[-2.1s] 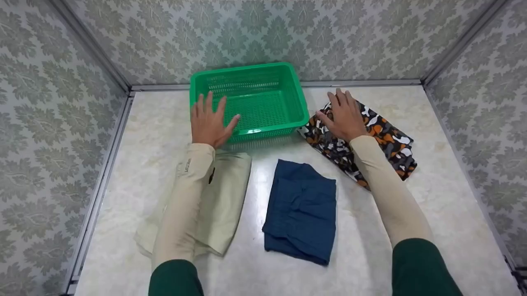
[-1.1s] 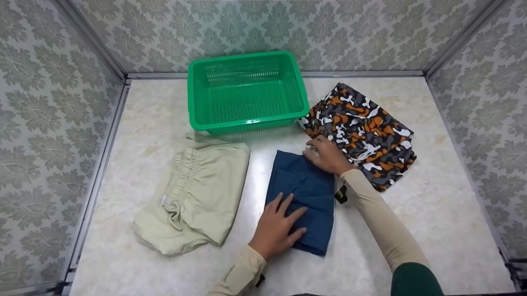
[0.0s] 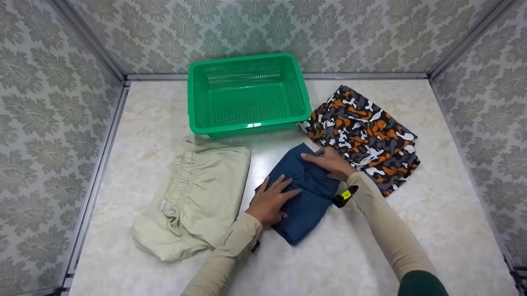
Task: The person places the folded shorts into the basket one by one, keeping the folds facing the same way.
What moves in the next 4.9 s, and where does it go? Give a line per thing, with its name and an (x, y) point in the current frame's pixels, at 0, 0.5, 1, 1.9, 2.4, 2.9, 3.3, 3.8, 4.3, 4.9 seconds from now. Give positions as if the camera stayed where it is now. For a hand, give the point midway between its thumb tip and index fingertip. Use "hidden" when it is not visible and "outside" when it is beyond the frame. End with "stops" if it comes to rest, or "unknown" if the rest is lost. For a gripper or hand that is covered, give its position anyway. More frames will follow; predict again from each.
folded dark blue shorts: (296, 194) (294, 189) (294, 181) (294, 182) (295, 179) (295, 178) (287, 157) (262, 106) (251, 94) (252, 104)
left hand: (289, 201) (286, 195) (279, 191) (259, 175) (260, 173) (260, 173) (248, 155) (222, 100) (218, 85) (220, 97)
right hand: (303, 155) (303, 159) (299, 158) (308, 163) (308, 166) (308, 167) (305, 147) (280, 96) (277, 88) (275, 95)

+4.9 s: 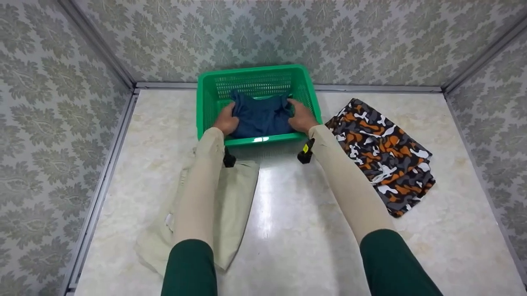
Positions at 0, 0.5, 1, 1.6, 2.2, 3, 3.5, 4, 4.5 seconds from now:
folded beige shorts: (206, 215) (206, 215) (206, 215) (206, 215) (203, 215) (218, 211) (246, 205) (264, 201) (273, 197)
left hand: (229, 108) (230, 116) (235, 117) (227, 167) (242, 182) (265, 200) (293, 216) (305, 225) (307, 232)
right hand: (285, 108) (284, 117) (290, 115) (307, 139) (316, 171) (309, 174) (308, 175) (310, 181) (298, 187)

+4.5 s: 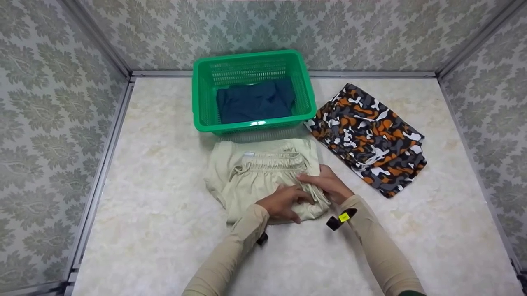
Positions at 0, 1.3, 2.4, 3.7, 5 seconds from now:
folded beige shorts: (268, 180) (283, 180) (284, 166) (254, 87) (253, 93)
left hand: (302, 213) (241, 173) (236, 163) (215, 81) (246, 109)
right hand: (293, 170) (308, 161) (316, 153) (282, 78) (265, 107)

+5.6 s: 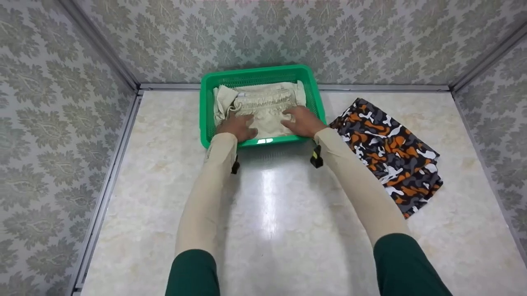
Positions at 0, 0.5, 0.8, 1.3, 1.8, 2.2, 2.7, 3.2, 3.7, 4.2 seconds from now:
folded orange camouflage shorts: (385, 156) (385, 156) (379, 156) (373, 167) (361, 183) (345, 191) (333, 195) (314, 196) (302, 195) (301, 196)
left hand: (251, 119) (264, 161) (277, 196) (303, 216) (322, 225) (327, 219) (305, 210) (282, 203) (264, 194) (249, 184)
right hand: (277, 115) (342, 131) (371, 157) (359, 170) (342, 182) (328, 192) (319, 196) (300, 199) (288, 201) (281, 198)

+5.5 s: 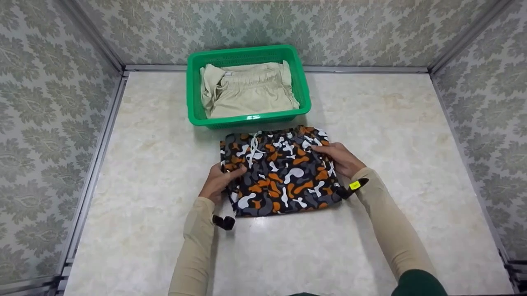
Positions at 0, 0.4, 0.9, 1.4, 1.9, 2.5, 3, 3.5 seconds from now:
folded orange camouflage shorts: (281, 172) (282, 171) (281, 171) (271, 130) (254, 87) (246, 84) stops
left hand: (238, 164) (238, 167) (235, 164) (218, 123) (205, 79) (197, 74) (235, 94) (238, 101)
right hand: (306, 147) (308, 147) (315, 144) (306, 102) (290, 64) (283, 60) (258, 90) (258, 96)

